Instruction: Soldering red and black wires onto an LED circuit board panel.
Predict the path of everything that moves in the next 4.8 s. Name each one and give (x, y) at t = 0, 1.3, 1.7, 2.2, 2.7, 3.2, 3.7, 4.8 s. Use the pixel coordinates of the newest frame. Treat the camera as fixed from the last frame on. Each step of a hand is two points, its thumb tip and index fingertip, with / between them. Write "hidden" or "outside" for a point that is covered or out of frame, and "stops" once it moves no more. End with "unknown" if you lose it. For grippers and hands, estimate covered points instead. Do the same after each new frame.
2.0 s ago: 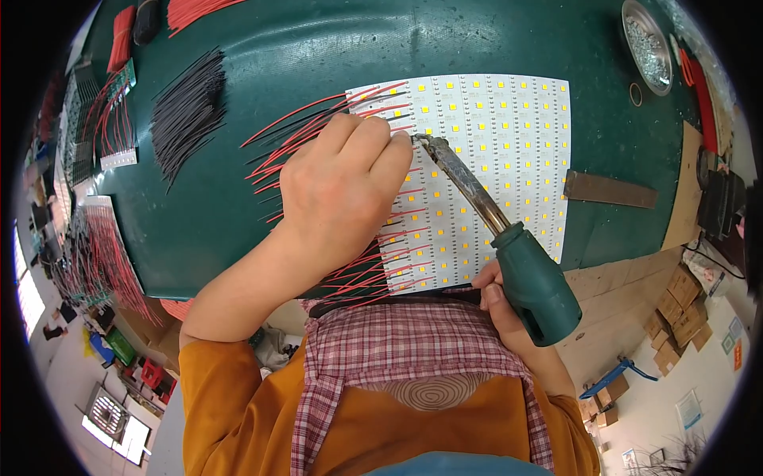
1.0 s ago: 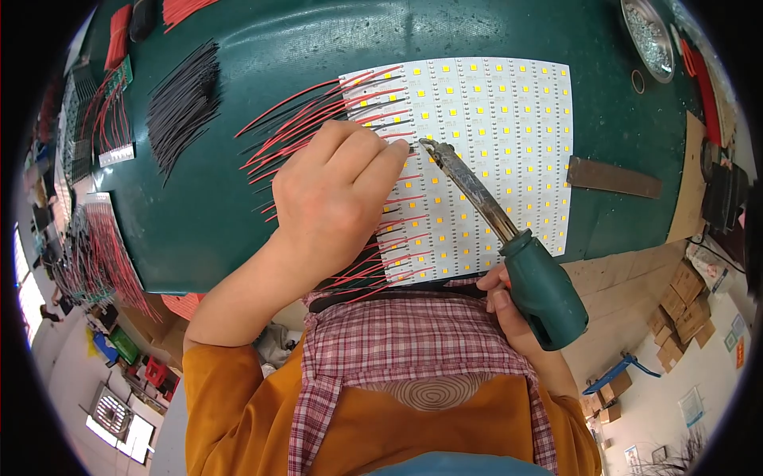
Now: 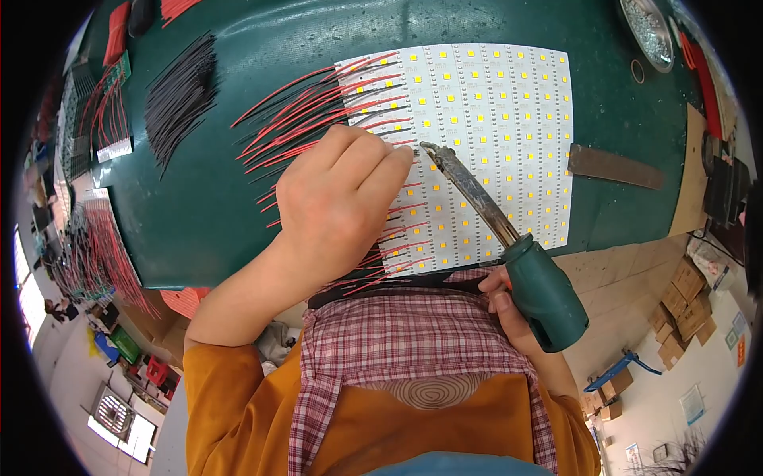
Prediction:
green-handled soldering gun: (519, 248) (511, 256) (525, 255) (514, 267) (520, 266) (514, 267) (504, 270) (512, 255)
small bunch of black wires: (415, 151) (415, 165) (416, 172) (416, 182) (415, 181) (415, 179) (417, 181) hidden
left hand: (381, 171)/(403, 154) (390, 188)/(404, 163) (387, 190)/(402, 164) (387, 205)/(404, 180) (390, 207)/(406, 180) (385, 206)/(404, 181) (390, 207)/(406, 181) (382, 177)/(391, 162)
right hand: (499, 289)/(498, 266) (487, 296)/(487, 280) (495, 296)/(490, 285) (483, 304)/(486, 287) (488, 304)/(489, 290) (485, 302)/(487, 291) (486, 300)/(487, 291) (484, 297)/(488, 268)

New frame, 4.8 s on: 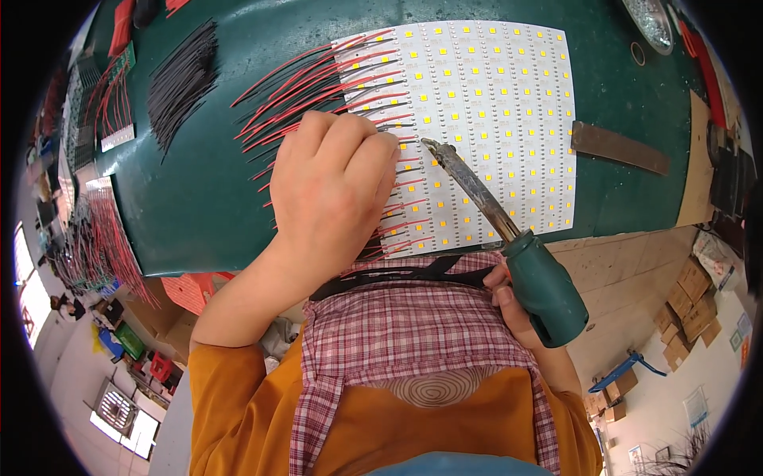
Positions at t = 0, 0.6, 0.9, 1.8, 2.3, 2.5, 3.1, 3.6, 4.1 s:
green-handled soldering gun: (517, 244) (524, 253) (519, 250) (530, 238) (542, 227) (544, 225) (547, 227) (542, 228) (541, 232)
small bunch of black wires: hidden hidden hidden hidden hidden hidden (195, 28) (181, 35) (137, 161)
left hand: (382, 159)/(391, 143) (386, 160)/(397, 152) (389, 170)/(394, 157) (389, 169)/(393, 156) (188, 56)/(194, 26) (193, 47)/(197, 27) (175, 43)/(181, 27) (168, 48)/(171, 35) (190, 146)/(188, 149)
right hand: (489, 287)/(493, 257) (487, 292)/(491, 272) (486, 290)/(494, 271) (495, 283)/(497, 266) (506, 275)/(508, 250) (504, 272)/(504, 251) (508, 274)/(508, 255) (502, 279)/(510, 248) (498, 282)/(505, 253)

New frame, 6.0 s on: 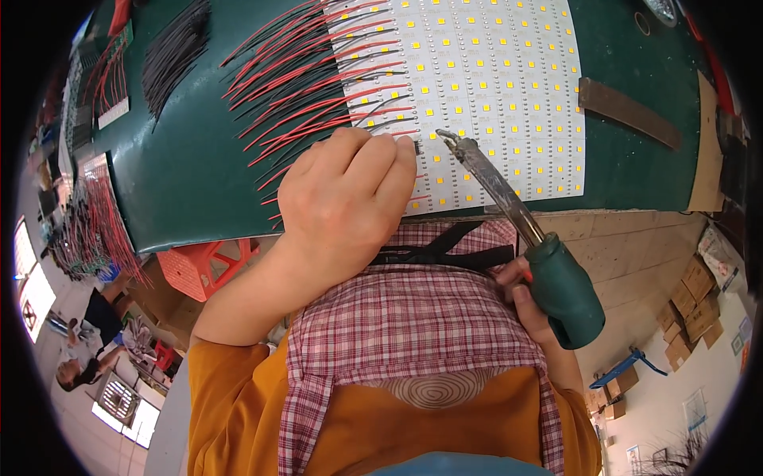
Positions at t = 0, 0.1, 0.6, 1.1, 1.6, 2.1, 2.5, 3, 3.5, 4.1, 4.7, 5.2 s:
green-handled soldering gun: (542, 248) (535, 245) (528, 259) (538, 256) (528, 265) (519, 262) (525, 256) (517, 252) (530, 247) (524, 257) (535, 260) (549, 241)
small bunch of black wires: (417, 146) (417, 145) (420, 167) (420, 165) (421, 191) (423, 179) (422, 173) (422, 167) (423, 173) (424, 180) hidden hidden
left hand: (384, 169)/(407, 139) (385, 168)/(407, 139) (396, 192)/(407, 164) (396, 188)/(408, 164) (387, 204)/(408, 181) (387, 194)/(414, 175) (390, 191)/(414, 172) (390, 187)/(412, 169) (394, 186)/(405, 165) (385, 198)/(411, 182) (393, 200)/(411, 183) (403, 217)/(417, 191)
right hand: (497, 284)/(500, 272) (495, 288)/(496, 272) (495, 300)/(501, 279) (494, 297)/(497, 279) (499, 295)/(503, 280) (502, 287)/(504, 274) (494, 296)/(497, 278) (500, 283)/(504, 265) (497, 285)/(505, 260) (505, 288)/(510, 269) (498, 299)/(505, 277) (511, 275)/(510, 257)

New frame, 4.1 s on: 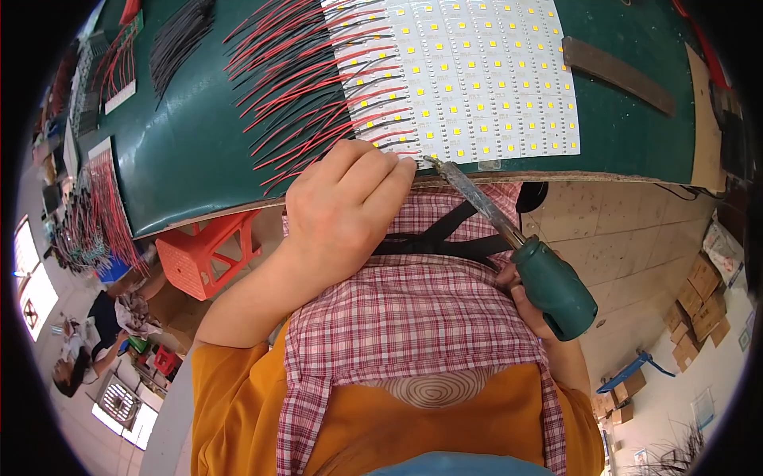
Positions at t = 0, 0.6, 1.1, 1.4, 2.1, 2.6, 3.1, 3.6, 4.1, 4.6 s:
green-handled soldering gun: (525, 249) (536, 249) (549, 228) (548, 210) (587, 170) (583, 125) (585, 149) (558, 182) (558, 195) (574, 200)
left hand: (381, 180)/(406, 161) (389, 182)/(407, 163) (400, 199)/(413, 173) (314, 214)/(319, 193) outside outside outside outside outside outside
right hand: (507, 281)/(511, 261) (499, 291)/(506, 267) (512, 265)/(510, 247) (522, 258)/(521, 234) (512, 198)/(510, 183) (554, 208)/(546, 214) (539, 225)/(528, 228) (519, 245)/(528, 211) (515, 254)/(523, 218) (526, 262)/(529, 230)

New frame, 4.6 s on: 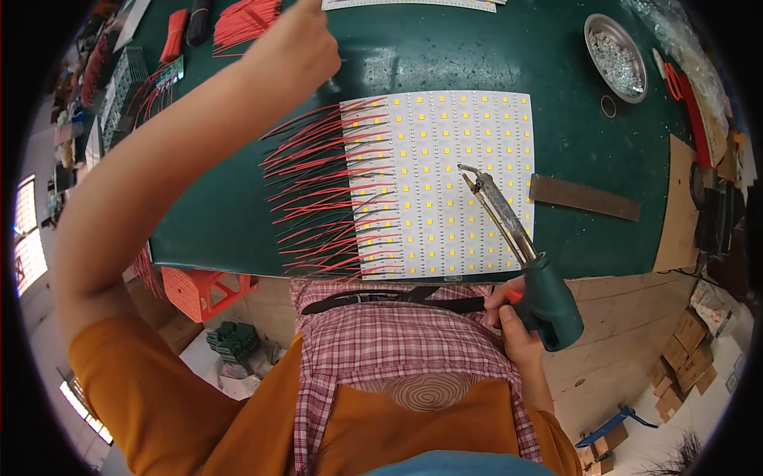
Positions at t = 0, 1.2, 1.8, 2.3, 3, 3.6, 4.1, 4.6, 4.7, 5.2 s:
green-handled soldering gun: (535, 263) (530, 218) (515, 233) (514, 234) (522, 222) (511, 252) (527, 247) (507, 268) (506, 267) (498, 261)
small bunch of red wires: hidden (408, 124) (410, 127) (412, 127) (412, 129) (414, 147) (414, 147) (414, 164) (416, 160) (417, 158)
left hand: (297, 69)/(290, 61) (375, 134)/(385, 111) (383, 142)/(399, 116) (385, 142)/(402, 117) (383, 138)/(396, 116) (379, 163)/(401, 140) (383, 161)/(403, 140) (379, 174)/(402, 151) (381, 173)/(404, 151) (387, 170)/(406, 152)
right hand: (495, 310)/(499, 286) (486, 280)/(485, 256) (478, 294)/(472, 269) (475, 293)/(472, 264) (483, 281)/(482, 260) (478, 299)/(481, 278) (486, 301)/(485, 282) (477, 310)/(486, 287) (480, 307)/(486, 286) (476, 305)/(477, 292)

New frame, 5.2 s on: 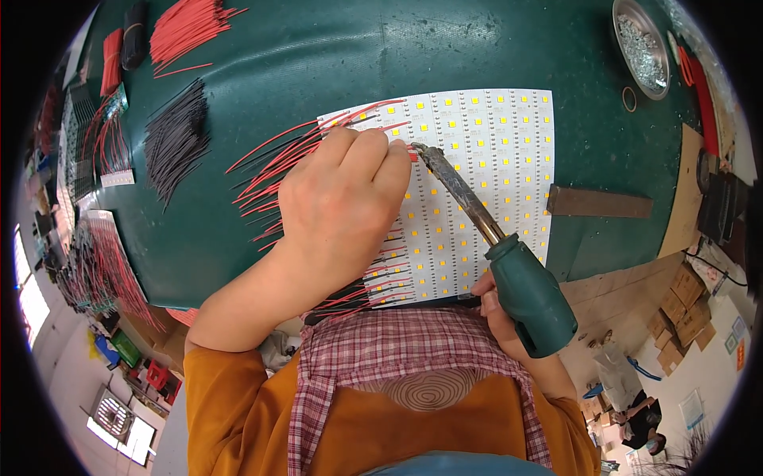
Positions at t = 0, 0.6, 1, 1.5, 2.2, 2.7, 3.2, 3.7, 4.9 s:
green-handled soldering gun: (502, 248) (515, 254) (507, 258) (524, 260) (508, 265) (501, 265) (508, 263) (496, 265) (491, 269)
small bunch of red wires: (412, 155) (409, 171) (413, 169) (416, 165) (417, 177) (419, 178) (409, 184) (412, 184) (410, 193)
left hand: (379, 170)/(399, 150) (381, 186)/(396, 157) (378, 184)/(399, 164) (385, 185)/(399, 162) (384, 192)/(404, 174) (393, 196)/(408, 175) (378, 196)/(398, 179) (391, 204)/(403, 185) (385, 215)/(400, 193)
right hand: (483, 294)/(483, 280) (477, 300)/(489, 272) (473, 305)/(482, 282) (503, 298)/(492, 280) (481, 301)/(483, 282) (480, 297)/(483, 278) (481, 297)/(483, 279) (475, 296)/(479, 286) (471, 297)/(474, 285)

